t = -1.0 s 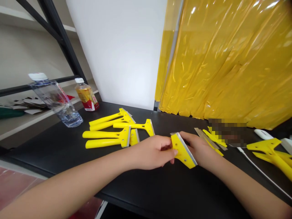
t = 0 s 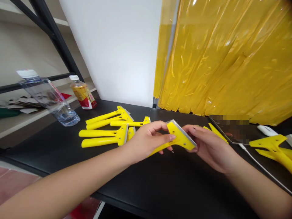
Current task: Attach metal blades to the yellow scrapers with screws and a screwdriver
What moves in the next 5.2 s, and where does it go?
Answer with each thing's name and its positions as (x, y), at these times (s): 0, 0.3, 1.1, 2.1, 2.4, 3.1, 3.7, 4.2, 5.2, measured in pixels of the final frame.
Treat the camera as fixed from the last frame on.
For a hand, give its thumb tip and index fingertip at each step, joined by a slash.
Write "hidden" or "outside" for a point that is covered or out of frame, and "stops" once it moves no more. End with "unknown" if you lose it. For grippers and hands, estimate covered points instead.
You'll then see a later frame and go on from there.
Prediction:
yellow scraper with fitted blade: (165, 144) (153, 134) (152, 135) (152, 136) (152, 136) (152, 139) (156, 151) (156, 152) (156, 153)
small silver screw: hidden hidden (176, 148) (176, 148) (176, 148) (178, 144) (170, 135) (171, 136) (171, 137)
left hand: (179, 137)/(173, 136) (163, 118)/(161, 122) (165, 119)/(162, 122) (164, 119)/(162, 122) (165, 120)/(162, 122) (167, 127)/(163, 130) (174, 141)/(169, 141) (175, 143)/(169, 141) (176, 143)/(169, 142)
right hand: (188, 128)/(180, 135) (198, 119)/(193, 125) (188, 126)/(187, 134) (186, 129)/(186, 136) (186, 128)/(187, 135) (196, 126)/(195, 132) (201, 131)/(198, 130) (198, 130)/(196, 130) (196, 133)/(194, 134)

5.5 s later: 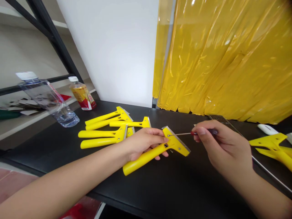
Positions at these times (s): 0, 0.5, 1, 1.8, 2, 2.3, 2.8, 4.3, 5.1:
yellow scraper with fitted blade: (154, 153) (151, 149) (149, 144) (148, 143) (147, 142) (146, 143) (144, 142) (133, 107) (143, 110)
small screwdriver: (193, 133) (188, 132) (183, 132) (182, 132) (182, 131) (181, 130) (178, 131) (180, 127) (177, 122)
small silver screw: (168, 136) (165, 129) (162, 125) (161, 123) (160, 122) (160, 122) (157, 119) hidden hidden
left hand: (174, 141)/(167, 140) (170, 132)/(164, 134) (166, 127)/(159, 130) (164, 126)/(157, 128) (163, 125)/(157, 128) (162, 125)/(156, 127) (160, 123)/(154, 125) (143, 106)/(145, 104) (152, 114)/(155, 114)
right hand: (196, 131)/(194, 131) (190, 138)/(192, 136) (186, 137)/(190, 137) (184, 138)/(188, 138) (184, 136)/(186, 133) (184, 135)/(186, 128) (181, 136)/(183, 134) (182, 130)/(180, 127) (180, 126)/(177, 126)

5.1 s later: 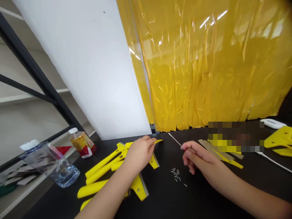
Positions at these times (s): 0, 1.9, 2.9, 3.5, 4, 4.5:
small screwdriver: (181, 146) hidden (216, 144) (207, 148) hidden hidden
yellow scraper handle: (284, 139) (178, 165) (173, 166) (174, 177) (170, 170) (165, 183)
metal blade: hidden hidden (194, 174) (194, 174) (195, 175) (187, 149)
yellow plastic clamp plate: hidden hidden (228, 156) (204, 152) (202, 153) (198, 155)
left hand: (154, 144)/(158, 141) (170, 144)/(178, 152) (162, 141)/(181, 159) (193, 161)/(185, 162) (185, 155)/(184, 160) (182, 163)/(180, 163)
right hand: (185, 150)/(183, 151) (180, 156)/(188, 163) (215, 148)/(224, 150) (209, 156)/(211, 154) (202, 169)/(200, 165) (191, 146)/(198, 152)

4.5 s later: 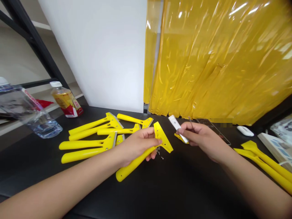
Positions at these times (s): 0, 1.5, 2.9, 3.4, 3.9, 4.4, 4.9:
small screwdriver: hidden (187, 139) (190, 132) (189, 134) (191, 129) (183, 135) (178, 134)
metal blade: (178, 129) (170, 143) (165, 139) (163, 137) (162, 139) (163, 139) (172, 145)
yellow plastic clamp plate: (181, 138) hidden hidden (181, 139) (179, 138) (169, 141) (167, 144)
left hand: (166, 141)/(163, 141) (165, 138)/(156, 143) (168, 136)/(162, 143) (163, 134)/(157, 143) (165, 136)/(161, 143) (165, 140)/(165, 145) (170, 148)/(166, 148)
right hand: (178, 130)/(181, 136) (173, 144)/(177, 149) (175, 129)/(178, 141) (184, 143)/(188, 141) (178, 134)/(179, 139) (168, 141)/(167, 140) (165, 141)/(170, 143)

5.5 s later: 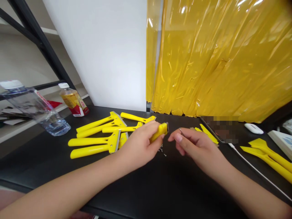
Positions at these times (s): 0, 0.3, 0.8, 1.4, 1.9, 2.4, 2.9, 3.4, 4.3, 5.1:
small screwdriver: (182, 134) (186, 134) (188, 130) (186, 131) (171, 145) (172, 143) (170, 144) (189, 131) (186, 130) (175, 137)
yellow scraper handle: (147, 141) (152, 143) (150, 148) (149, 149) (146, 140) (146, 141) (145, 141) (151, 149) (144, 145) (142, 141)
metal blade: (167, 128) (171, 123) (165, 122) (164, 123) (157, 115) (159, 116) (158, 116) (165, 122) (155, 116) (151, 114)
yellow plastic clamp plate: (163, 128) (168, 128) (164, 126) (162, 128) (156, 120) (158, 121) (157, 121) (164, 128) (154, 121) (150, 118)
left hand: (164, 136)/(163, 140) (161, 138)/(168, 127) (167, 130)/(165, 138) (167, 131)/(161, 138) (160, 122)/(155, 134) (162, 124)/(156, 135) (162, 123)/(155, 134) (167, 131)/(163, 143) (157, 121)/(158, 131) (154, 119)/(153, 129)
right hand: (173, 134)/(178, 148) (172, 133)/(177, 142) (173, 131)/(177, 138) (173, 131)/(176, 139) (166, 145)/(161, 147) (168, 145)/(168, 147) (167, 145)/(167, 147) (178, 130)/(179, 135) (180, 124)/(170, 126) (174, 132)/(177, 138)

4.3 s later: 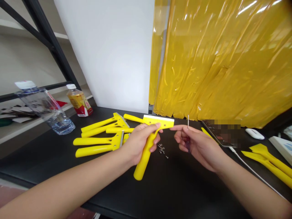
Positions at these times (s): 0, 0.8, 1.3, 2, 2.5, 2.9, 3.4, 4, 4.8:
small screwdriver: (188, 133) (178, 139) (175, 142) (181, 137) (185, 135) (189, 128) stops
metal blade: (159, 118) (155, 116) (155, 117) (157, 117) (156, 118) (159, 124) stops
yellow plastic clamp plate: (158, 123) (154, 120) (155, 121) (157, 121) (155, 122) (158, 128) stops
small silver screw: hidden hidden hidden (165, 142) (167, 140) (164, 131) stops
left hand: (161, 123)/(162, 132) (158, 121)/(157, 130) (159, 122)/(156, 131) (160, 124)/(158, 132) (159, 125)/(157, 132) (161, 131)/(158, 133) stops
right hand: (183, 127)/(173, 129) (177, 135)/(179, 140) (174, 140)/(176, 145) (180, 134)/(182, 139) (186, 131)/(187, 136) (192, 125)/(191, 127) (193, 125)/(192, 127) (193, 127)/(191, 127) (191, 128)/(190, 126)

